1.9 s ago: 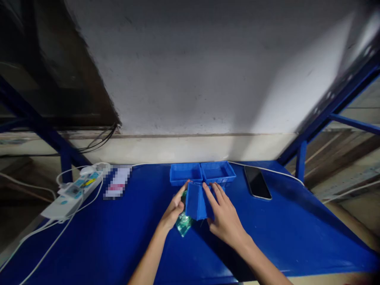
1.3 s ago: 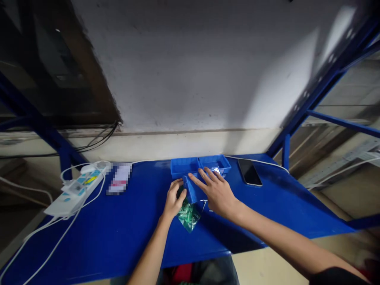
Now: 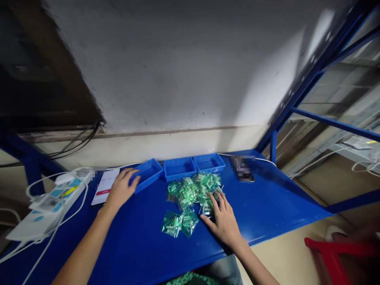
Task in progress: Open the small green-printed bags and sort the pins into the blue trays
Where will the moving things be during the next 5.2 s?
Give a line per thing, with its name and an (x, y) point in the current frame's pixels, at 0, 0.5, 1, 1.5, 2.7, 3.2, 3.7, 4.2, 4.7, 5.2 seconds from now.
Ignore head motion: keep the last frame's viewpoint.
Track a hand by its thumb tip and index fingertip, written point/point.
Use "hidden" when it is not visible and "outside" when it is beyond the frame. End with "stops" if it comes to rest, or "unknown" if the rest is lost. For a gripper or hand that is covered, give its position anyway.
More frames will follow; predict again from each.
small green pin bag: (174, 191) (174, 191) (174, 191) (176, 192) (170, 191) (173, 190) (169, 197) (175, 192) (146, 165) (144, 178)
left hand: (135, 178)/(138, 171) (141, 181)/(148, 177) (150, 186)/(152, 179) (171, 194)/(172, 189) (168, 192)/(167, 190) (169, 196)/(173, 193) (169, 191)/(168, 192) (170, 193)/(175, 193) (141, 168)/(136, 164) (174, 197)/(175, 189)
right hand: (203, 214)/(210, 193) (205, 217)/(209, 196) (204, 215)/(208, 195) (203, 209)/(209, 194) (180, 203)/(172, 200) (180, 192)/(175, 189) (182, 198)/(173, 193) (183, 196)/(176, 190) (185, 195)/(179, 190) (191, 184)/(187, 183)

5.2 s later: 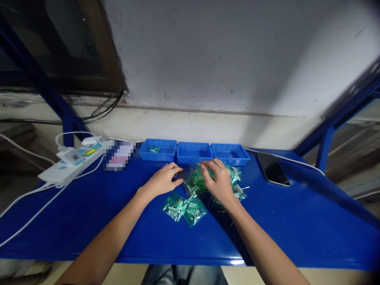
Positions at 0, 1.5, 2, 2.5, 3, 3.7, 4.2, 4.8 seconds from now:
small clear pin bag: (189, 174) (195, 171) (191, 169) (195, 169) (186, 134) (194, 153) stops
left hand: (182, 179)/(185, 171) (191, 176)/(197, 175) (186, 166)/(189, 171) (193, 174)/(194, 172) (183, 142)/(185, 137) (179, 164)/(182, 163) (185, 174)/(195, 170) (187, 173)/(193, 172)
right hand: (203, 165)/(199, 165) (202, 164)/(197, 177) (197, 175)/(191, 174) (200, 169)/(192, 165) (208, 166)/(205, 155) (204, 170)/(200, 171) (200, 167)/(201, 159) (196, 167)/(191, 174)

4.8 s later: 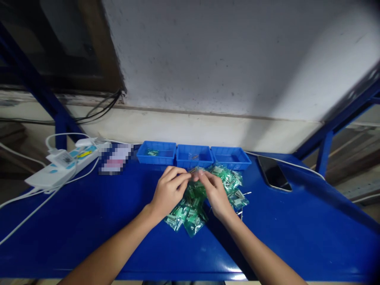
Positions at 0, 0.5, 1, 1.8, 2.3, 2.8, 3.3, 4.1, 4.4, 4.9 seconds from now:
small clear pin bag: (197, 173) (238, 137) (186, 156) (186, 156) (186, 156) hidden hidden hidden hidden hidden
small clear pin bag: hidden (176, 184) (188, 173) (189, 173) (251, 145) (189, 157) stops
small green pin bag: hidden (191, 198) (191, 198) (191, 198) (191, 198) (191, 198) (177, 164) (187, 167) (200, 163) (161, 153)
left hand: (187, 178)/(193, 177) (177, 188)/(177, 180) (181, 174)/(184, 177) (183, 177)/(191, 174) (193, 184)/(195, 174) (179, 175)/(183, 169) (175, 166)/(172, 166) (181, 171)/(183, 167) (186, 180)/(192, 175) (172, 209)/(172, 201)
right hand: (197, 172)/(192, 180) (235, 144)/(234, 135) (191, 169)/(190, 183) (191, 172)/(187, 178) (244, 149)/(247, 140) (196, 172)/(193, 171) (198, 167)/(196, 163) (196, 174)/(192, 170) (202, 163)/(200, 159) (178, 169)/(177, 156)

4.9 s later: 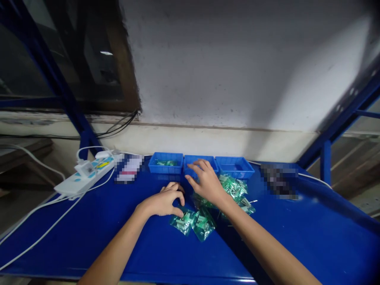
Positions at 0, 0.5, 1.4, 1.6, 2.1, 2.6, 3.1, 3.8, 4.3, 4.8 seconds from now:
small green pin bag: (183, 221) (183, 204) (193, 179) (189, 176) (211, 152) (165, 158) stops
small green pin bag: hidden hidden hidden hidden hidden (200, 186) (200, 179) (189, 178) (194, 180) (194, 182)
left hand: (182, 215)/(183, 208) (187, 208)/(186, 198) (186, 177)/(194, 186) (186, 176)/(189, 177) (194, 189)/(197, 178) (192, 187)/(191, 186) (198, 193)/(203, 190) (187, 180)/(186, 174) (183, 175)/(193, 181) (190, 183)/(193, 181)
right hand: (188, 176)/(187, 165) (190, 192)/(187, 185) (204, 184)/(196, 181) (195, 191)/(188, 186) (216, 157)/(212, 152) (203, 179)/(200, 177) (206, 180)/(206, 175) (197, 189)/(193, 185) (203, 185)/(195, 178) (202, 184)/(197, 187)

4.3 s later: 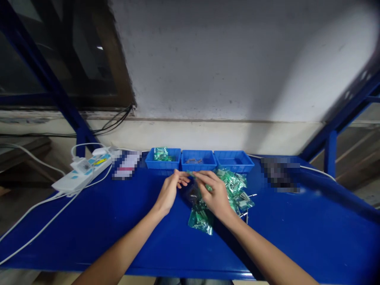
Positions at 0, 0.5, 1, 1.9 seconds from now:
small green pin bag: (191, 175) (191, 177) (194, 171) (170, 157)
left hand: (179, 171)/(190, 176) (186, 179)/(190, 176) (184, 173)/(189, 178) (192, 183)/(195, 178)
right hand: (199, 180)/(192, 173) (199, 179)/(193, 182) (198, 185)/(189, 177) (203, 188)/(202, 185)

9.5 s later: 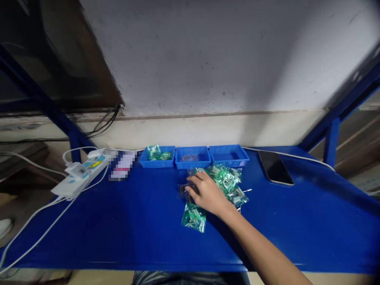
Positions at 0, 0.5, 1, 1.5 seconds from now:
small clear pin bag: (185, 190) (186, 186) (184, 180) (190, 173)
right hand: (188, 185)/(186, 179) (189, 186)/(187, 184) (190, 184)/(189, 189) (193, 175)/(192, 176)

